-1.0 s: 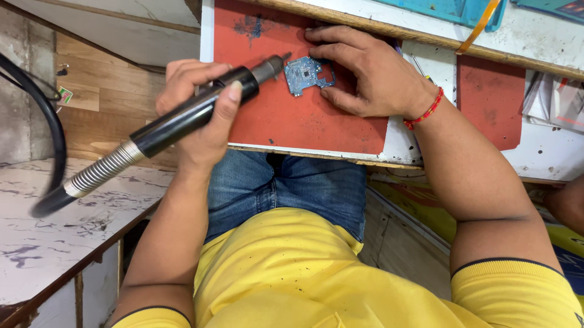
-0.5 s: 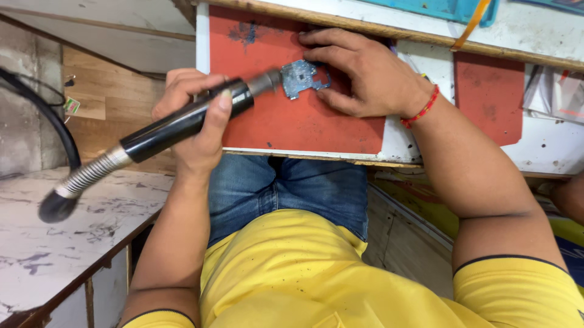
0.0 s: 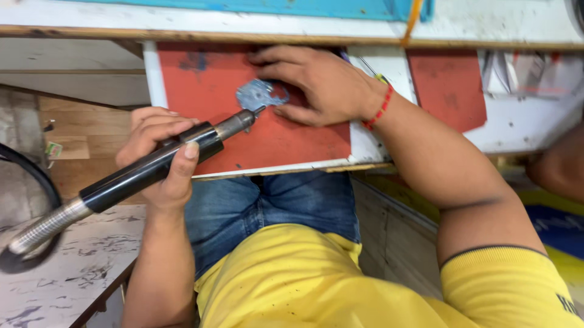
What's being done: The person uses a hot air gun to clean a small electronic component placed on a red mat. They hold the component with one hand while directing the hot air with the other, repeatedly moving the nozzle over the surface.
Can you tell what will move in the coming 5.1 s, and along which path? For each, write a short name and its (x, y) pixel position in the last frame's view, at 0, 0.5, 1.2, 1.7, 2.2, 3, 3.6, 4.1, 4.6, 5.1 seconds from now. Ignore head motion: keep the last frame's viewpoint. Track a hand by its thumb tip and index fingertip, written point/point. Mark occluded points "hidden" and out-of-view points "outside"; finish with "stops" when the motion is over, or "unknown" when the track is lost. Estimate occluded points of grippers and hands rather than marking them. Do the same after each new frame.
black hot air gun with hose: (146, 171) (149, 172) (153, 173) (151, 173) (149, 174) (134, 166) (130, 169) (142, 168) (146, 169) (151, 179)
left hand: (193, 141)/(183, 128) (189, 142)/(177, 124) (201, 143)/(191, 122) (197, 141)/(187, 119) (197, 138)/(189, 122) (176, 139)/(170, 124) (173, 142)/(169, 124) (192, 139)/(183, 124) (197, 144)/(187, 127) (201, 147)/(190, 131)
right hand: (282, 115)/(261, 77) (284, 112)/(261, 76) (289, 108)/(264, 74) (293, 108)/(265, 76) (286, 114)/(261, 78) stops

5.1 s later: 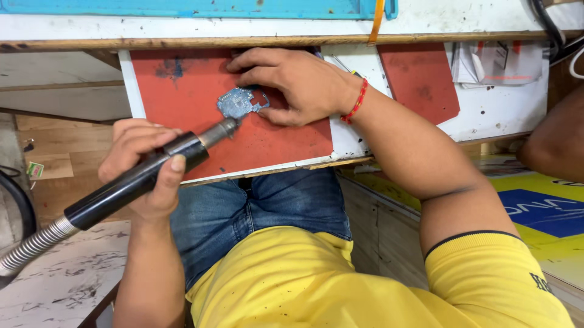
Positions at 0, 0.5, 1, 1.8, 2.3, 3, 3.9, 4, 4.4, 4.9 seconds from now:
black hot air gun with hose: (130, 185) (126, 188) (123, 177) (133, 184) (139, 185) (132, 184) (114, 175) (115, 176) (174, 149) hidden
left hand: (178, 150)/(168, 135) (175, 146)/(165, 136) (175, 143)/(161, 133) (191, 158)/(177, 137) (198, 160)/(181, 141) (190, 158)/(173, 138) (167, 142)/(149, 127) (170, 145)/(152, 130) (139, 173)/(132, 153) unknown
right hand: (264, 111)/(236, 81) (267, 114)/(237, 83) (265, 113)/(239, 82) (264, 112)/(238, 83) (263, 113)/(238, 82) (265, 111)/(239, 82) (251, 117)/(221, 80) (246, 121)/(216, 80) (231, 120)/(205, 77) (250, 84)/(267, 16)

